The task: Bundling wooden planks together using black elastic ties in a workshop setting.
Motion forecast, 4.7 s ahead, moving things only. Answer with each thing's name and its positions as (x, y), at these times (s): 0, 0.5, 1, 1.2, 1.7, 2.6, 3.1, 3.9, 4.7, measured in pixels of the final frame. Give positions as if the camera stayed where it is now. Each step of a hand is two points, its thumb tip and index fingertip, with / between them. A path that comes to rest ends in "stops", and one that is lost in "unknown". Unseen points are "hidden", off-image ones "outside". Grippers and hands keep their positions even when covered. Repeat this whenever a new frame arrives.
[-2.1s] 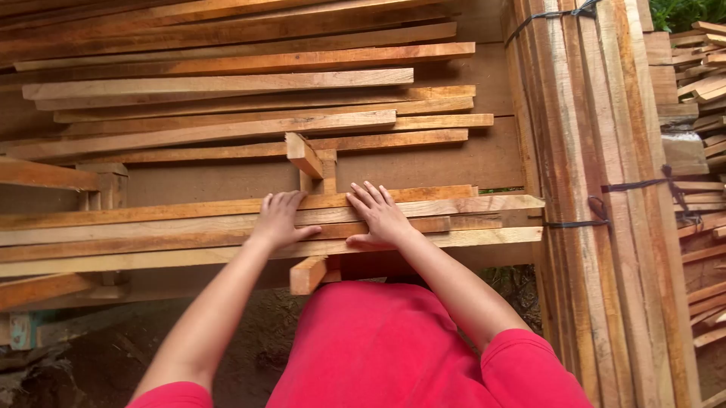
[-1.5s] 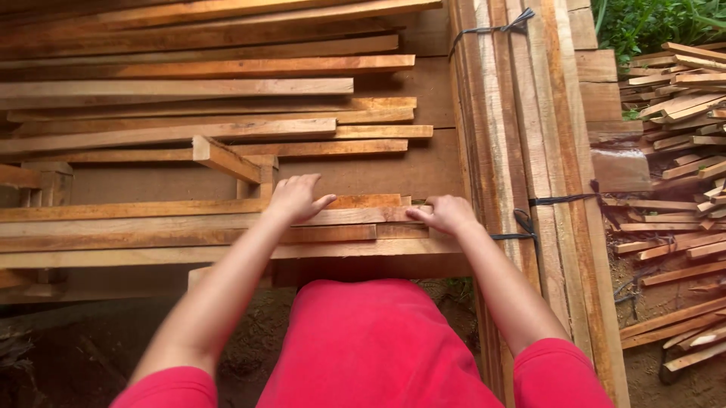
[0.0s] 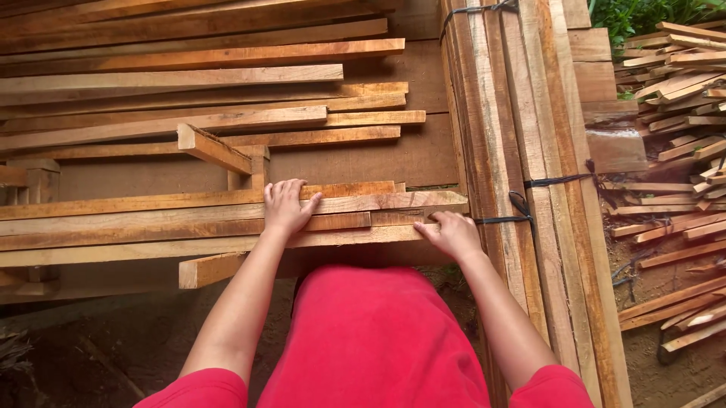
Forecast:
long pale wooden plank: (233, 245) (223, 244) (226, 244) (224, 243) (220, 243) (214, 241) (224, 237) stops
right hand: (419, 224)/(432, 220) (447, 214)/(450, 213) (426, 214)/(447, 217) (413, 217)/(431, 217) (423, 201)/(425, 209) (414, 234)/(418, 232) (417, 256)/(426, 230) (423, 253)/(425, 234) (429, 216)/(423, 211)

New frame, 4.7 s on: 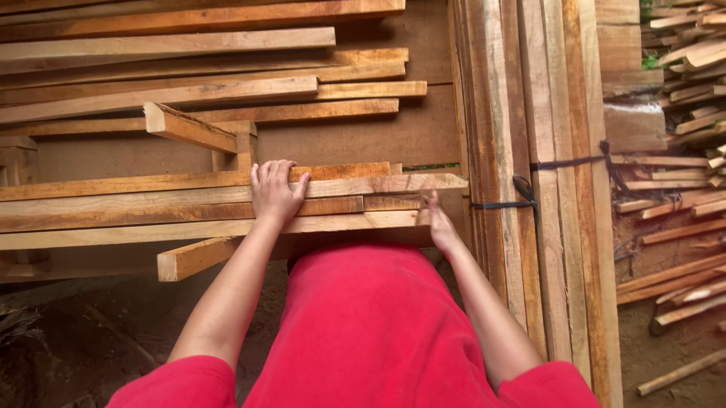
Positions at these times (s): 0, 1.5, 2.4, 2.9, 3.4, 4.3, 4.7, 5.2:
tan square-ended wooden plank: (424, 216) (429, 217) (445, 216) (427, 220) (434, 219) (428, 219) hidden hidden
right hand: (427, 200)/(422, 193) (430, 232)/(432, 206) (443, 233)/(455, 211) (423, 235)/(432, 208) (439, 230)/(438, 213) (431, 204)/(422, 218) (424, 207)/(430, 200) (439, 231)/(438, 213)

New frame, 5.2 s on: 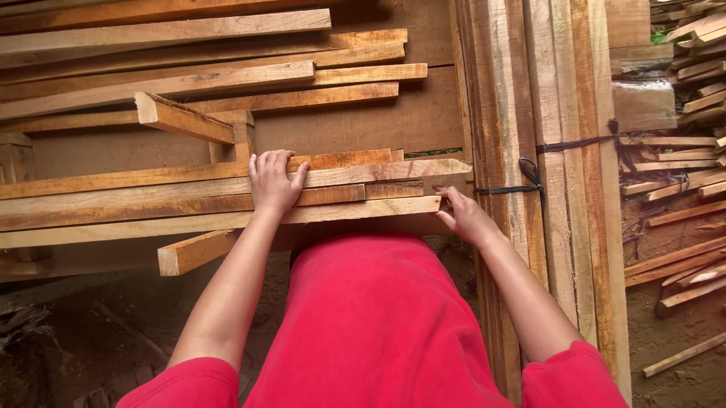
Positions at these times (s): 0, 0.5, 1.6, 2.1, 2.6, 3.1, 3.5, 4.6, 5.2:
long pale wooden plank: (220, 221) (221, 222) (229, 225) (233, 224) (239, 221) (224, 221) stops
rough brown wooden plank: (395, 190) (395, 190) (395, 190) (356, 195) (352, 192) (347, 193) (351, 194) (391, 197) (393, 196)
right hand: (443, 216)/(442, 197) (445, 216)/(441, 195) (406, 194)/(418, 195) (371, 205)/(390, 202) (349, 211)/(381, 203) (361, 200)/(387, 209) (369, 200)/(393, 206) (426, 195)/(423, 192) (426, 190)/(425, 195)

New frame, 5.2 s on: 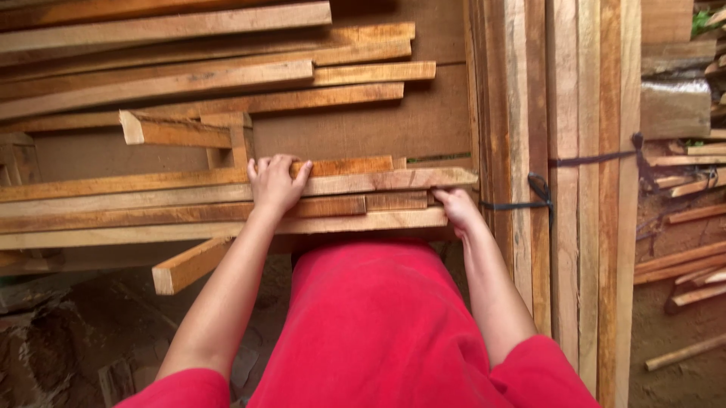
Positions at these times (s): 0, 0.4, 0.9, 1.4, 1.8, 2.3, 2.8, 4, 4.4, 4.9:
right hand: (432, 192)/(432, 197) (443, 188)/(440, 194) (444, 187)/(441, 191) (451, 190)/(457, 188) (439, 200)/(445, 191) (422, 200)/(435, 190) (430, 202)/(434, 194) (450, 190)/(446, 185) (418, 208)/(431, 189) (423, 207)/(430, 194)

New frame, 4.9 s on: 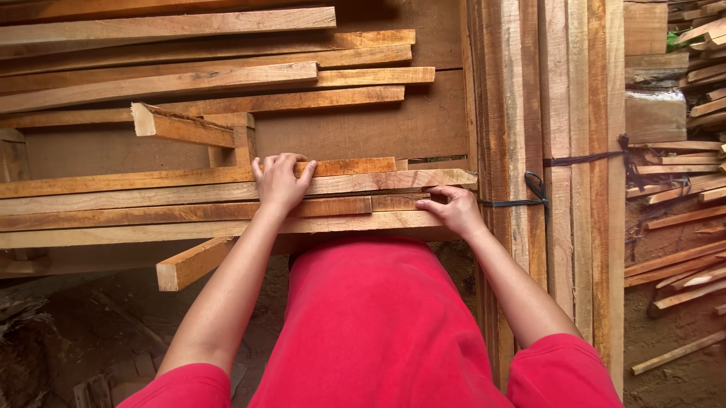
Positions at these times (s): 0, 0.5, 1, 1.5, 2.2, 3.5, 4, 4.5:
dark orange-brown wooden plank: (186, 213) (186, 213) (191, 214) (200, 210) (207, 208) (216, 210) (220, 209) (232, 206)
rough brown wooden plank: (399, 202) (401, 199) (399, 200) (422, 197) (413, 196) hidden hidden hidden
left hand: (311, 164)/(303, 161) (310, 163)/(303, 160) (310, 162)/(303, 160) (312, 162)/(305, 158) (313, 160)/(305, 155) (253, 152)/(251, 164) stops
right hand: (421, 206)/(427, 193) (429, 206)/(433, 190) (424, 204)/(425, 189) (448, 204)/(450, 188) (431, 186)/(443, 190) (386, 209)/(388, 192) (417, 209)/(421, 191) (442, 199)/(445, 196)

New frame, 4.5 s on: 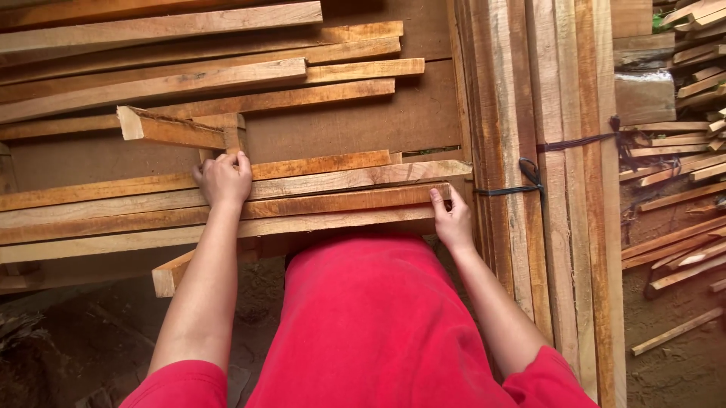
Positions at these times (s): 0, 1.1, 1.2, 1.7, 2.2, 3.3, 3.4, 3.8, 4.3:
pale plank with pointed end: (236, 193) (196, 198) (195, 197) (186, 191) stops
orange-tan wooden plank: hidden hidden hidden (394, 178) (397, 176) (412, 176) stops
left hand: (241, 155)/(239, 168) (249, 160)/(249, 169) (249, 159)/(248, 169) (244, 156)/(245, 165) (254, 156)/(253, 169) (254, 156)/(254, 167) (254, 156)/(256, 167) stops
right hand: (435, 192)/(438, 189) (385, 184)/(395, 186) (394, 186)/(399, 189) (386, 179)/(394, 182) (396, 174)/(402, 177) (418, 171)/(419, 176) (421, 168)/(423, 174) (422, 173)/(424, 177) (405, 178)/(408, 174)

